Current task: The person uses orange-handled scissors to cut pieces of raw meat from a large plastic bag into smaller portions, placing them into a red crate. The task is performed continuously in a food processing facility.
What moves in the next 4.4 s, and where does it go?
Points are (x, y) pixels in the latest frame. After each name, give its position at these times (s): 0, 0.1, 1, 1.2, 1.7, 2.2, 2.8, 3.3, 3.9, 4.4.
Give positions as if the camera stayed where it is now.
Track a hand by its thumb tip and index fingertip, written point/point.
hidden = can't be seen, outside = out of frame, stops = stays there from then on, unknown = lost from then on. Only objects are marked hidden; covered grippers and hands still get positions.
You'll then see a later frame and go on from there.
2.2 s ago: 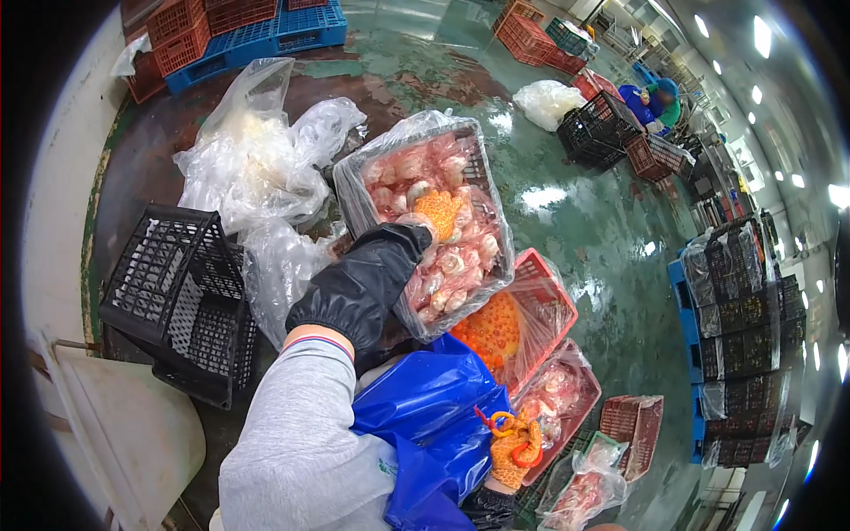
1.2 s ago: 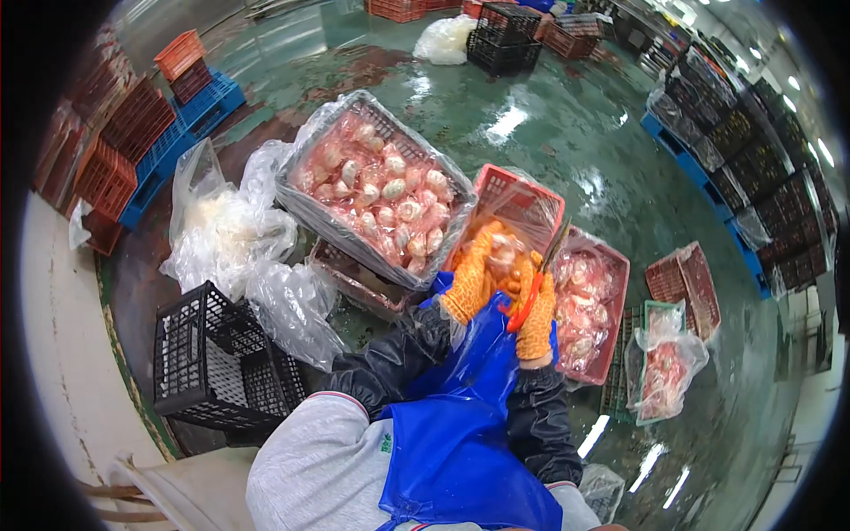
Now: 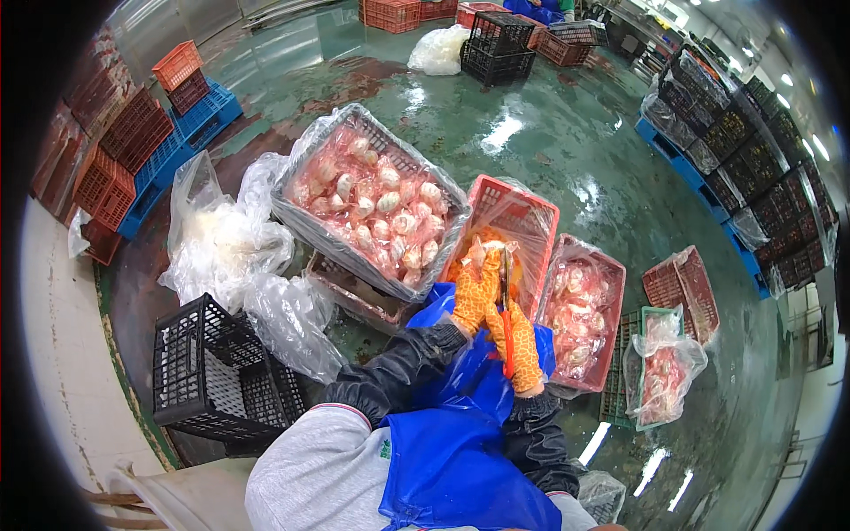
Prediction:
orange-handled scissors: (506, 305) (506, 306) (512, 306) (508, 304) (495, 302) (567, 341) (551, 347) (523, 339) (525, 299) (520, 302)
egg in plastic wrapper: hidden hidden hidden hidden hidden hidden hidden (376, 218) (520, 280) hidden
left hand: (496, 252)/(501, 259) (498, 255)/(501, 259) (479, 247)/(490, 249) (477, 249)/(485, 247) (485, 247)/(484, 250) (413, 209)/(400, 181) (406, 236)/(406, 219) (366, 207)/(387, 200) (512, 268)/(542, 261) (506, 294)/(512, 301)
right hand: (485, 319)/(495, 308) (486, 320)/(495, 310) (532, 297)/(490, 304) (531, 295)/(495, 310) (502, 285)/(482, 307) (568, 334)/(563, 322) (555, 336)/(543, 332) (521, 326)/(520, 319) (517, 304)/(530, 293) (516, 307)/(528, 295)

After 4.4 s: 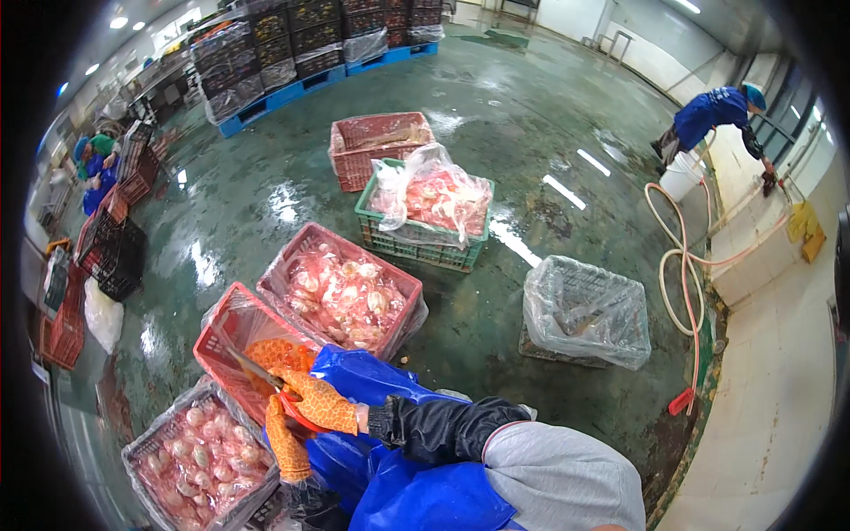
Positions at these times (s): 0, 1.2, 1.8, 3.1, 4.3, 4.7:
orange-handled scissors: (279, 390) (303, 407) (289, 408) (298, 368) (287, 391) (298, 389)
egg in plastic wrapper: hidden (249, 396) (255, 403) (255, 342) hidden hidden
egg in plastic wrapper: hidden hidden hidden hidden (255, 434) (280, 407)
left hand: (268, 402)/(282, 391) (241, 411)/(250, 401) (242, 407)/(252, 398) (250, 347)/(244, 346) (255, 452)/(253, 440) (270, 433)/(277, 418)
right hand: (281, 398)/(275, 378) (303, 424)/(291, 400) (282, 410)/(289, 418) (283, 367)/(280, 374) (277, 407)/(270, 395) (287, 402)/(277, 393)

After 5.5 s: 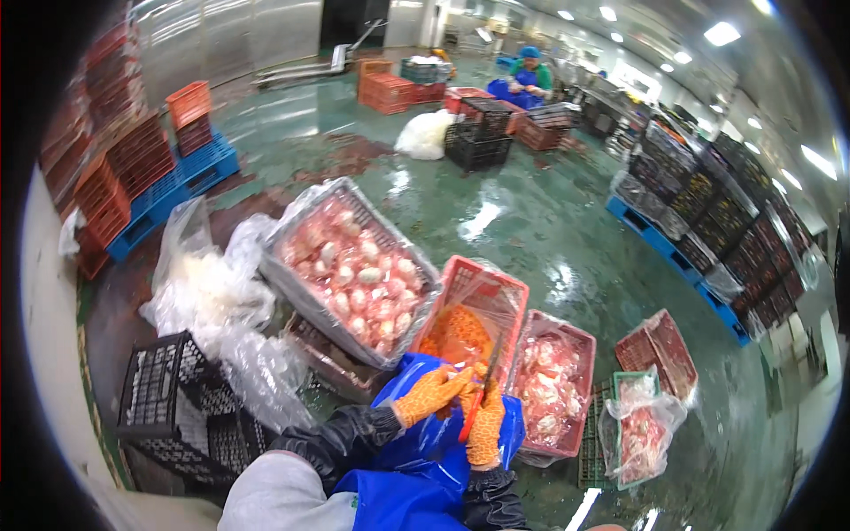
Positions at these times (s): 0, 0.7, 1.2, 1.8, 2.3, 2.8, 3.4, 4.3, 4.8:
orange-handled scissors: (481, 392) (467, 394) (472, 388) (472, 373) (519, 395) (510, 417) (506, 417) (492, 404) (485, 401)
egg in plastic wrapper: (467, 381) (448, 326) (457, 339) (451, 325) hidden hidden hidden hidden hidden
left hand: (467, 377)/(468, 388) (443, 318)/(450, 332) (452, 327)/(456, 334) (456, 323)/(455, 322) (442, 332)/(423, 312) (357, 288)/(351, 263) (363, 283)/(363, 271) (312, 264)/(309, 250) (370, 300)/(376, 296)
right hand: (463, 387)/(477, 370) (449, 392)/(460, 375) (455, 380)/(455, 376) (493, 354)/(458, 367) (509, 387)/(507, 378) (513, 404)/(507, 395) (505, 407)/(503, 396) (491, 398)/(487, 385) (479, 395)/(479, 381)

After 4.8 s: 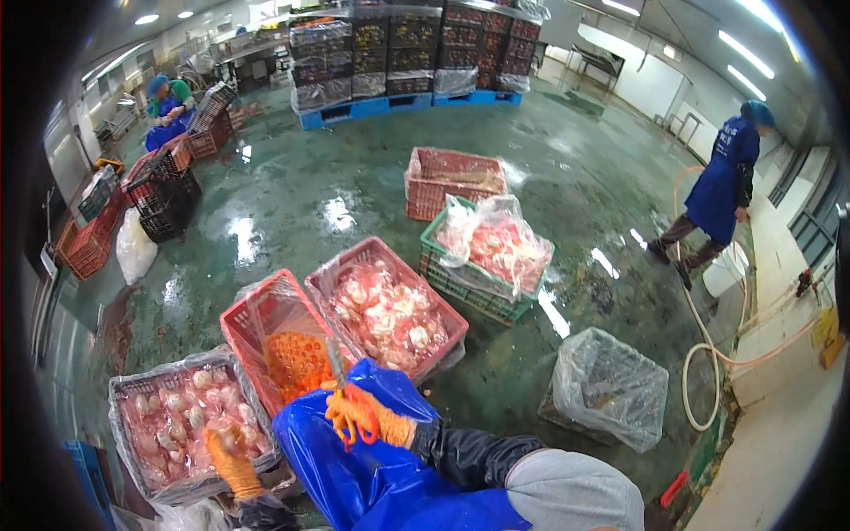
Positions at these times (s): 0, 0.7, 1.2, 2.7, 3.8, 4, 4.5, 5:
orange-handled scissors: (345, 396) (322, 415) (337, 417) (327, 408) (354, 364) (384, 354) (390, 383) (318, 389)
egg in plastic wrapper: (228, 434) (245, 405) (260, 379) (280, 384) hidden hidden hidden hidden
left hand: (211, 435)/(212, 425) (289, 423)/(299, 415) (249, 395)/(264, 387) (275, 383)/(281, 376) (268, 386)/(236, 382) (222, 411)/(191, 410) (214, 408)/(204, 405) (191, 419)/(205, 381)
right hand: (334, 401)/(325, 388) (303, 422)/(297, 393) (324, 437)/(317, 405) (320, 401)/(319, 416) (340, 368)/(327, 353) (370, 350)/(356, 343) (370, 377)/(361, 375) (311, 402)/(297, 378)

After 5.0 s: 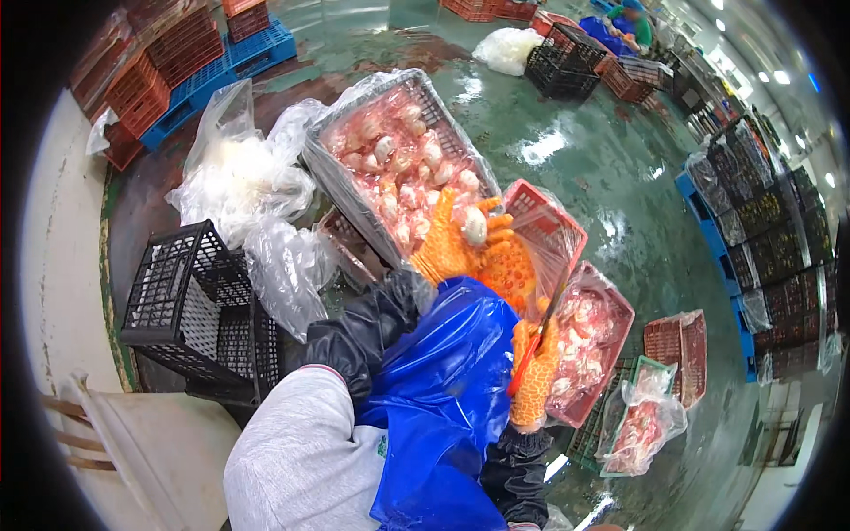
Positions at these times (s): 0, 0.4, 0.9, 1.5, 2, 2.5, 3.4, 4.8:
orange-handled scissors: (539, 335) (541, 339) (523, 331) (540, 345) (526, 342) (532, 348) (511, 324) (551, 367)
egg in plastic wrapper: (473, 224) (511, 270) (509, 330) (522, 327) (506, 328) (498, 283) (499, 269) hidden
left hand: (445, 190)/(497, 202) (492, 233)/(538, 246) (514, 312)/(517, 330) (510, 314)/(513, 312) (517, 315)/(511, 329) (494, 261)/(497, 288) (508, 262)/(502, 275) (429, 237)/(424, 212)
right hand: (524, 330)/(542, 309) (531, 322)/(540, 306) (515, 330)/(540, 315) (523, 335)/(542, 321) (507, 334)/(532, 318) (522, 334)/(528, 319) (498, 324)/(496, 316) (561, 350)/(554, 338)

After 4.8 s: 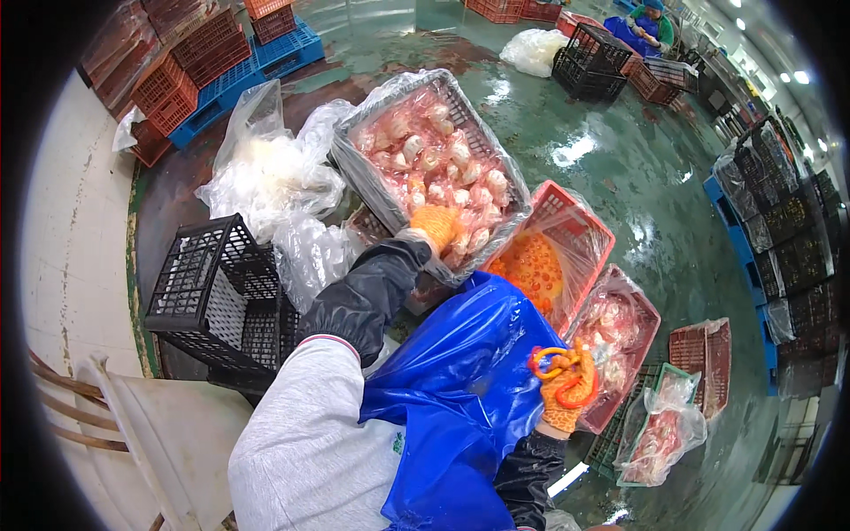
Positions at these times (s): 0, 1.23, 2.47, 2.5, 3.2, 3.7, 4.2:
orange-handled scissors: (574, 370) (560, 333) (538, 340) (537, 339) (541, 323) (560, 377) (549, 359)
egg in plastic wrapper: hidden (538, 309) (533, 269) (534, 269) (543, 266) hidden hidden
left hand: (459, 236)/(454, 211) (550, 319)/(551, 319) (539, 275)/(534, 282) (540, 276)/(536, 281) (528, 266)/(517, 252) (489, 233)/(470, 201) (461, 214)/(466, 216)
right hand: (585, 354)/(579, 342) (546, 331)/(555, 319) (545, 335)/(517, 328) (548, 334)/(516, 327) (553, 309)/(531, 309) (568, 364)/(563, 350) (534, 355)/(543, 342)

